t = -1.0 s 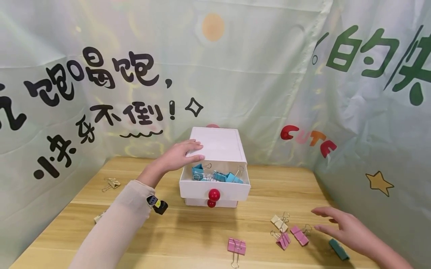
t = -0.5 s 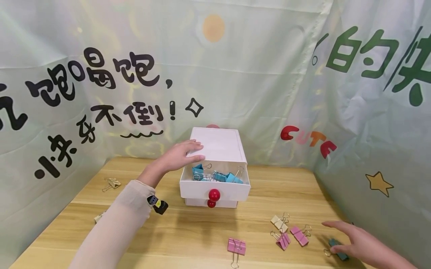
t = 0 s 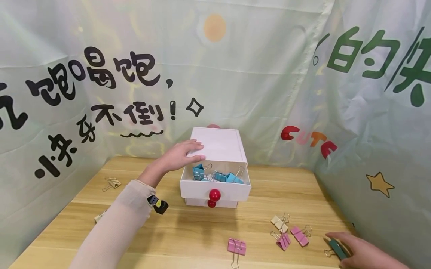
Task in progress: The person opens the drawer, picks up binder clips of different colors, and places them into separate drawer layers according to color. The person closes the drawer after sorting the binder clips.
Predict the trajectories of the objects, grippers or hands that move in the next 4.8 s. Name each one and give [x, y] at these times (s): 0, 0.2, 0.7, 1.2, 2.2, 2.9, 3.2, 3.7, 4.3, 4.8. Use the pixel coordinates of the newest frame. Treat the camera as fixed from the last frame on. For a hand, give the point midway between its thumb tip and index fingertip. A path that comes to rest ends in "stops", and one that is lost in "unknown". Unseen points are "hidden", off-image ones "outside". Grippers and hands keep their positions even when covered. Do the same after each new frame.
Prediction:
blue binder clip: [338, 250] [338, 250] [336, 249] [329, 239] [302, 209] [282, 190] [275, 182] [261, 174] [241, 168] [232, 168]
right hand: [336, 253] [337, 256] [335, 254] [329, 240] [303, 209] [284, 191] [278, 184] [263, 175] [244, 169] [232, 170]

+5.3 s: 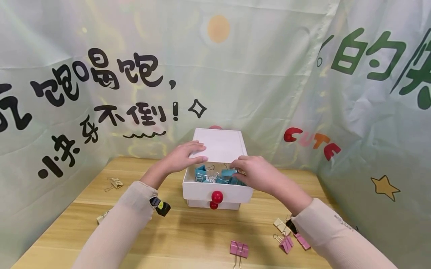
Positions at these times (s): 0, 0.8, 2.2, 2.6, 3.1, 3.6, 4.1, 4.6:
white top drawer with red knob: [218, 188] [218, 188] [218, 188] [218, 189] [218, 188] [218, 180] [218, 174] [218, 171]
right hand: [235, 175] [233, 181] [221, 208] [222, 203] [219, 199] [220, 187] [221, 179] [222, 177]

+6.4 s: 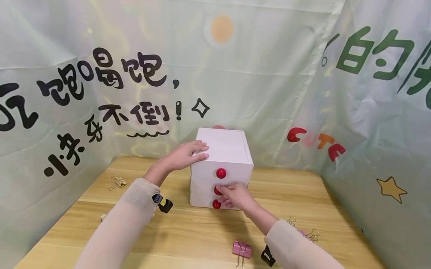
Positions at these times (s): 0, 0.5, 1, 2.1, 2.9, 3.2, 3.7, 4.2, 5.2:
white middle drawer with red knob: [219, 188] [219, 190] [219, 199] [218, 204] stops
pink binder clip: [242, 250] [242, 250] [242, 250] [242, 250] [242, 250] [242, 252] [245, 252] [244, 238] [236, 195]
right hand: [220, 193] [219, 196] [219, 210] [228, 238] [245, 255] [245, 254] [248, 248] [248, 235] [241, 191]

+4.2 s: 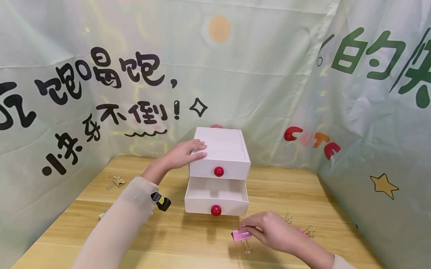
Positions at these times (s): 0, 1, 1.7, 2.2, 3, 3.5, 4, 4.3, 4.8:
pink binder clip: [242, 235] [234, 193] [232, 190] [233, 197] stops
right hand: [245, 231] [239, 189] [234, 185] [236, 186] [252, 193] [269, 203] [278, 218] [284, 226] [286, 238]

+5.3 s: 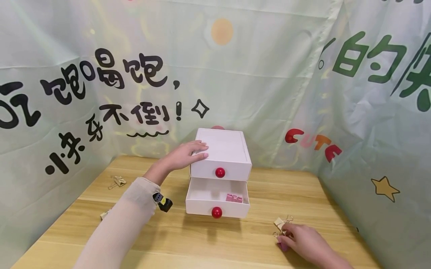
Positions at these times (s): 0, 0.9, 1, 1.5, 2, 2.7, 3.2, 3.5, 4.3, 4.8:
pink binder clip: [284, 244] [280, 233] [279, 229] [269, 211] [251, 197] [229, 192] [221, 197] stops
right hand: [284, 240] [281, 226] [280, 221] [271, 204] [255, 192] [231, 188] [221, 194] [223, 194] [254, 198] [277, 211]

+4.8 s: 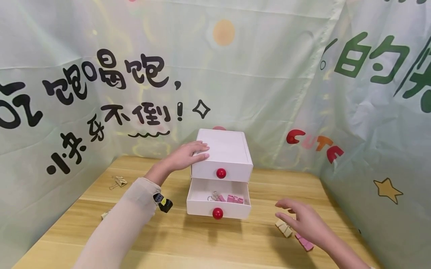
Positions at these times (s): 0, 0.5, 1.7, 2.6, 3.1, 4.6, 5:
pink binder clip: [305, 242] [305, 242] [305, 242] [298, 238] [283, 223] [231, 190] [227, 196]
right hand: [279, 212] [290, 226] [306, 247] [298, 243] [285, 226] [233, 195] [230, 193]

